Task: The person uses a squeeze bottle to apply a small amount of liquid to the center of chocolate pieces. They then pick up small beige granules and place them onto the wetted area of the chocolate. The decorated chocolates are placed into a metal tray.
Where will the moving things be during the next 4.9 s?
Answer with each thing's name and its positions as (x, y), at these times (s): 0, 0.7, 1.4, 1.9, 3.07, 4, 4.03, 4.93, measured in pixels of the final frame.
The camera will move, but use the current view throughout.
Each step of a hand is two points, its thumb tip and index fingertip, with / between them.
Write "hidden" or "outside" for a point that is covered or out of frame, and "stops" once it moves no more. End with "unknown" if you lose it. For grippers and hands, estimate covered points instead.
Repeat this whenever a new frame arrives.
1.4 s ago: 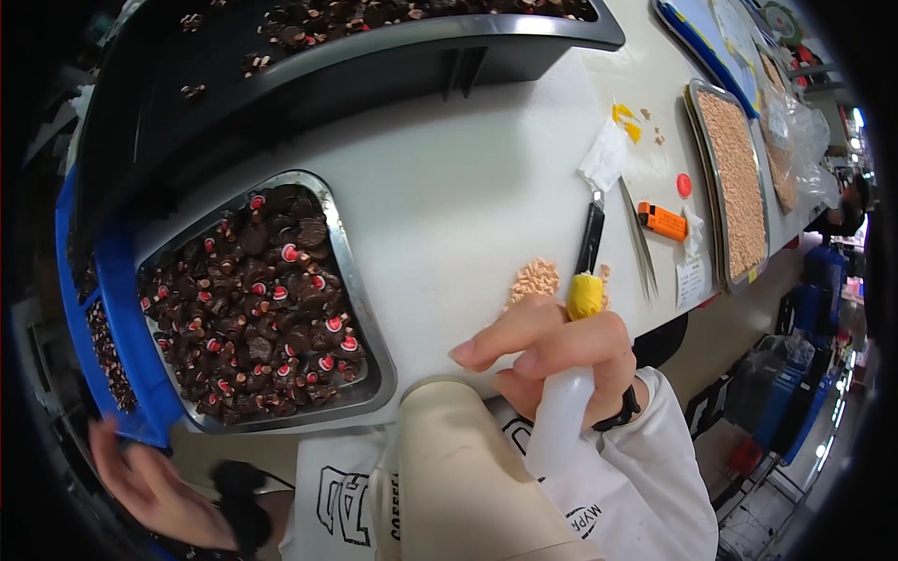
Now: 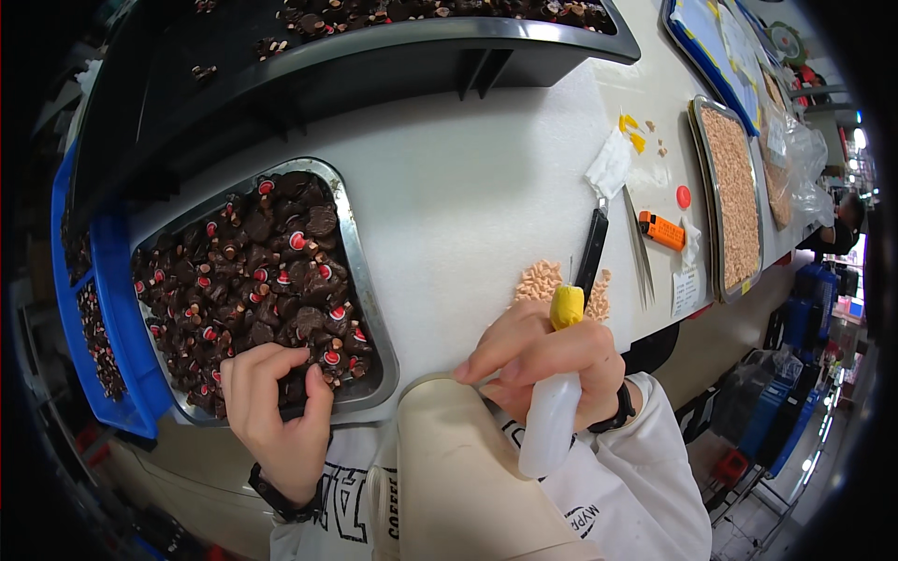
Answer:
translucent squeeze bottle with yellow tip: (557, 387) (554, 386) (553, 386) (552, 387) (582, 404) (578, 403) (578, 404) (573, 409)
left hand: (309, 377)/(294, 359) (297, 391)/(287, 366) (297, 383)/(299, 350) (270, 387)/(274, 354) (421, 379)/(433, 325) (433, 391)/(435, 333) (431, 391)/(435, 334) (422, 389)/(432, 333)
right hand: (484, 388)/(517, 374) (486, 386)/(517, 375) (485, 388)/(515, 375) (486, 394)/(515, 380) (627, 460)/(505, 364) (631, 437)/(500, 373) (630, 440)/(499, 375) (617, 450)/(492, 379)

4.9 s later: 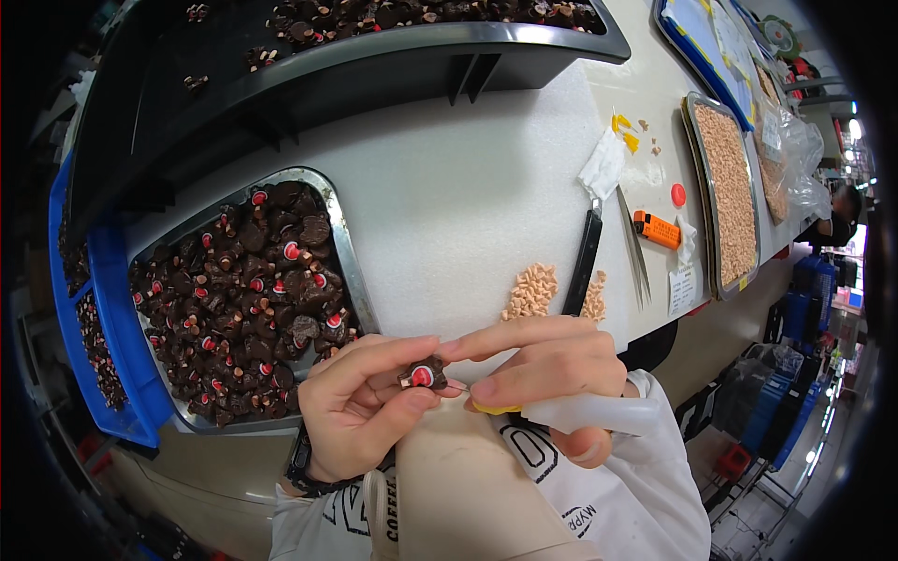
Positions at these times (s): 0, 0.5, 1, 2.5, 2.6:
translucent squeeze bottle with yellow tip: (568, 412) (564, 412) (707, 405) (516, 346) (515, 346)
dark chocolate-colored piece with red and white spot: (424, 374) (424, 374) (397, 370) (418, 387) (418, 388)
left hand: (420, 394)/(428, 339) (420, 393)/(427, 342) (402, 391)/(395, 332) (420, 423)/(394, 353) (420, 424)/(394, 353)
right hand: (613, 452)/(488, 384) (589, 455)/(483, 388) (630, 429)/(643, 375) (513, 350)/(495, 331) (511, 349)/(493, 329)

